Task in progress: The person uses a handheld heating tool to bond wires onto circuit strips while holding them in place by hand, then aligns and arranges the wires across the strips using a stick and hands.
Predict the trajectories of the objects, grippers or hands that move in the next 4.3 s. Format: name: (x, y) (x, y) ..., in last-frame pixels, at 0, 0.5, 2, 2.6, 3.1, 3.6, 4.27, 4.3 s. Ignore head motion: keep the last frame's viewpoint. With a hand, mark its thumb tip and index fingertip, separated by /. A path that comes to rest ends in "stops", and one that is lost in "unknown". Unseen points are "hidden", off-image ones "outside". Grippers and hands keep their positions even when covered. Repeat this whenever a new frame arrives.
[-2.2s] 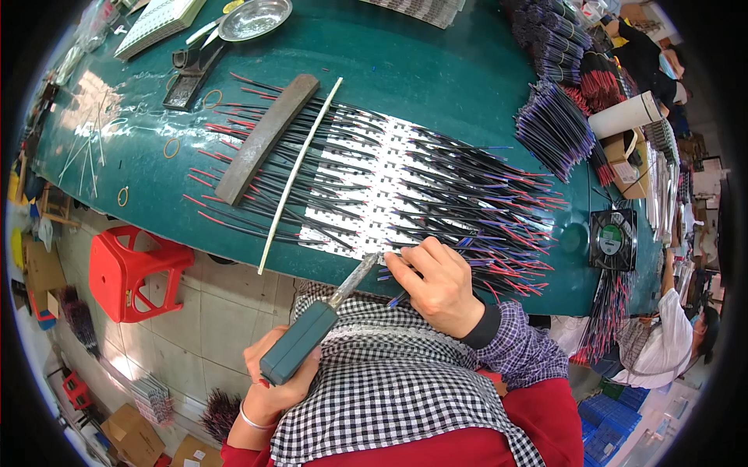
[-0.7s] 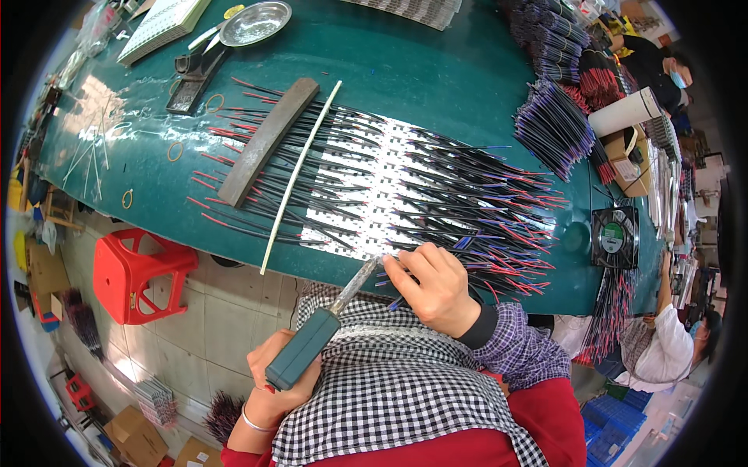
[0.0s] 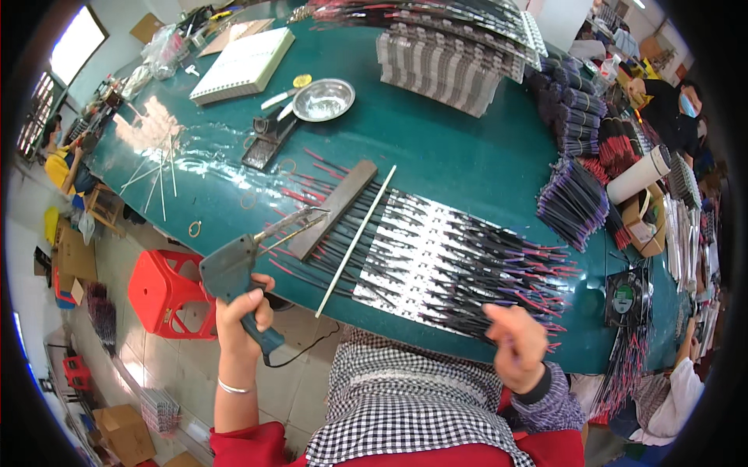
dark green soldering gun: (237, 264) (266, 200) (221, 173) (214, 184) stops
thin white stick: (355, 239) (355, 239) (355, 239) (355, 239) (361, 219) (333, 305) (367, 321) (367, 319)
dark metal weight bar: (334, 208) (334, 208) (334, 208) (304, 192) (296, 198) stops
small bunch of black and purple wires: (510, 339) (562, 208) hidden hidden hidden hidden hidden hidden
left hand: (254, 295)/(259, 279) (259, 221)/(269, 219) (228, 189)/(213, 193) (305, 206)/(297, 181) (343, 270)/(341, 239) (307, 355)/(310, 339) (332, 377)/(339, 362) (334, 374)/(341, 359)
right hand: (496, 332)/(488, 305) (556, 214)/(561, 198) (457, 294)/(460, 250) (454, 286)/(453, 248) (461, 285)/(459, 249) (504, 286)/(511, 220) (425, 218)/(420, 189) (427, 218)/(421, 189)

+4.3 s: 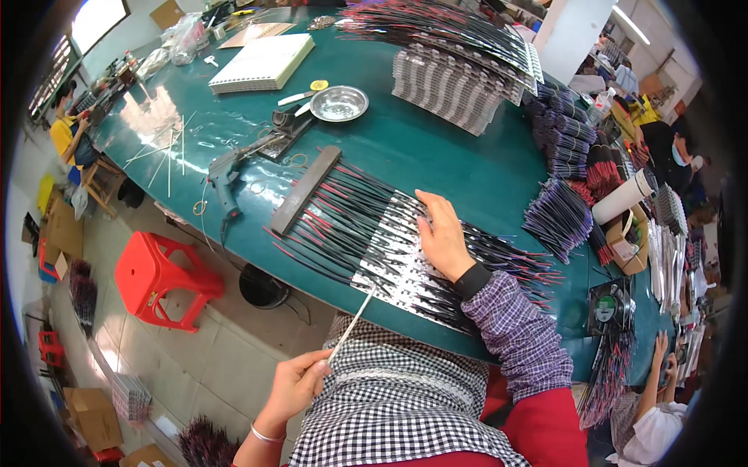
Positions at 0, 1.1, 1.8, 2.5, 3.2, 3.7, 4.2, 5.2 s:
thin white stick: (361, 309) (384, 258) (432, 247) (431, 274) (424, 270) (429, 249) (433, 252) (421, 221)
left hand: (323, 363)/(331, 350) (353, 309)/(355, 297) (383, 318)/(400, 289) (395, 339)/(410, 304) (393, 324)/(398, 304) (394, 311)/(405, 280) (401, 316)/(415, 284) (365, 301)/(379, 269)
right hand: (424, 221)/(420, 193) (433, 232)/(423, 203) (502, 216)/(518, 166) (423, 246)/(443, 212) (416, 242)/(423, 216) (411, 241)/(416, 213) (411, 253)/(418, 221) (390, 248)/(389, 228)

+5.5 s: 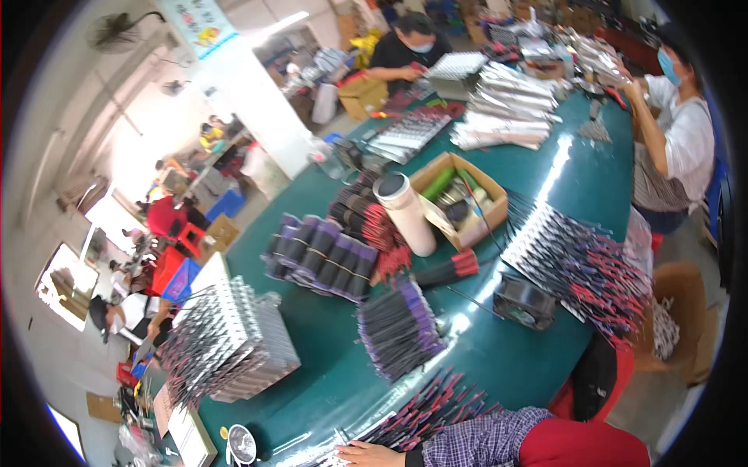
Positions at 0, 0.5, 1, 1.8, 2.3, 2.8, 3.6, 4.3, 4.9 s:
thin white stick: (344, 444) (338, 448) (333, 459) outside outside outside outside outside outside
right hand: outside/(355, 465) outside/(344, 457) outside/(342, 453) (363, 461)/(344, 438) (356, 456)/(337, 432) (354, 458)/(337, 435) outside outside (370, 454)/(350, 430)

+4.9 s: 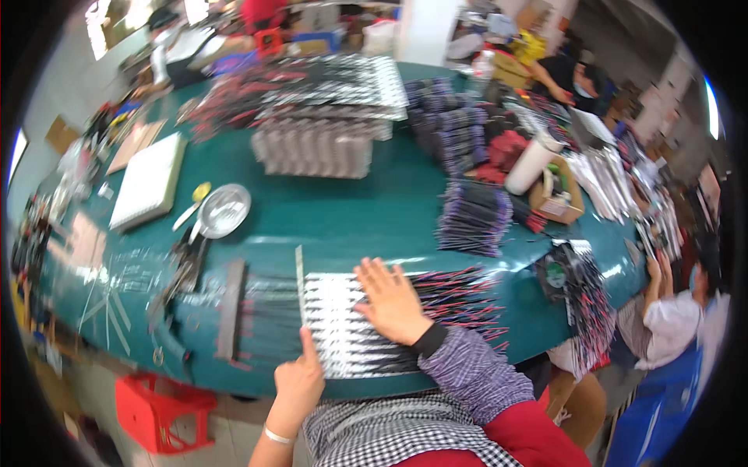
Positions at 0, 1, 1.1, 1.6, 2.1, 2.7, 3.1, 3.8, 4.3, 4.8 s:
thin white stick: (302, 298) (289, 298) (287, 297) (287, 300) (288, 304) stops
left hand: (312, 368)/(299, 329) (285, 365)/(275, 330) (285, 365)/(275, 331) (281, 362)/(270, 329) (284, 365)/(272, 329) (234, 363)/(219, 339) (186, 351)/(170, 339) (179, 343)/(167, 335) (173, 357)/(167, 349) (178, 359)/(175, 351)
right hand: (356, 306)/(361, 269) (394, 328)/(404, 280) (457, 279)/(476, 237) (417, 281)/(420, 233) (362, 339)/(361, 302) (458, 279)/(458, 246) (481, 219)/(481, 198) (471, 207)/(472, 205) (475, 202)/(474, 197) (488, 200)/(482, 185)

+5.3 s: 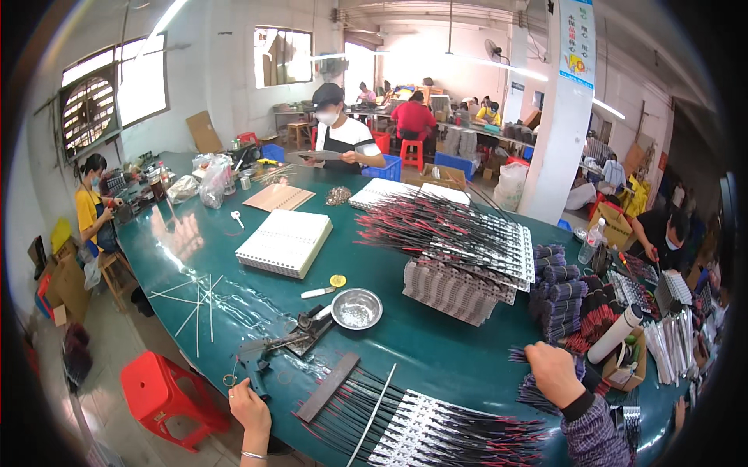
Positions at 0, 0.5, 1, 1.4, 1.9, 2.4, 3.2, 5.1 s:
dark green soldering gun: (250, 353) (250, 353) (250, 353) hidden hidden hidden hidden (388, 423)
small bunch of black and purple wires: (532, 356) (517, 363) (486, 364) (463, 350) (461, 340) (463, 340) (468, 361) (463, 414)
left hand: (246, 388)/(247, 381) (246, 388)/(246, 380) (240, 384)/(239, 376) (236, 374)/(233, 366) (240, 366)/(233, 363) (239, 365)/(227, 353) (240, 367)/(229, 358) (383, 450)/(379, 436)
right hand: (534, 364)/(532, 360) (494, 381)/(498, 376) (473, 386)/(478, 383) (455, 371)/(459, 366) (453, 368)/(453, 364) (451, 364)/(458, 353) (456, 389)/(460, 382) (441, 414)/(439, 406)

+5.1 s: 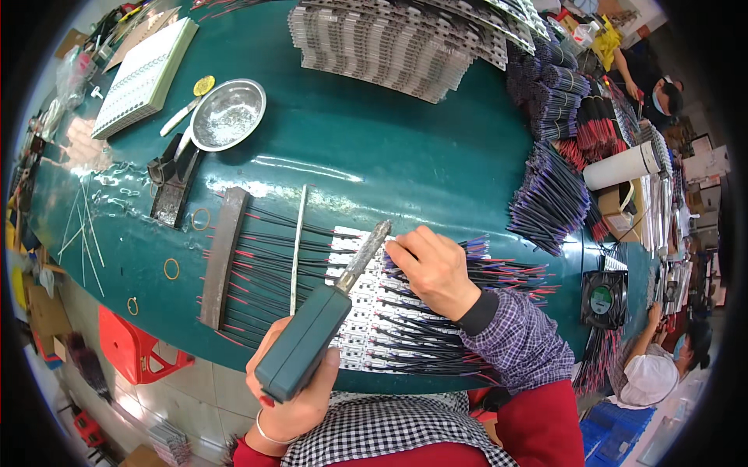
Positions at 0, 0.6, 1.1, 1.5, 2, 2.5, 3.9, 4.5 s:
dark green soldering gun: (310, 335) (327, 312) (332, 315) (327, 313) (331, 313) (321, 319) (303, 331) (319, 330)
left hand: (326, 357)/(311, 337) (339, 337)/(332, 327) (339, 338)/(332, 329) (335, 337)/(328, 331) (337, 335)/(331, 331) (333, 342)/(327, 325) (323, 350)/(313, 337) (333, 354)/(324, 338)

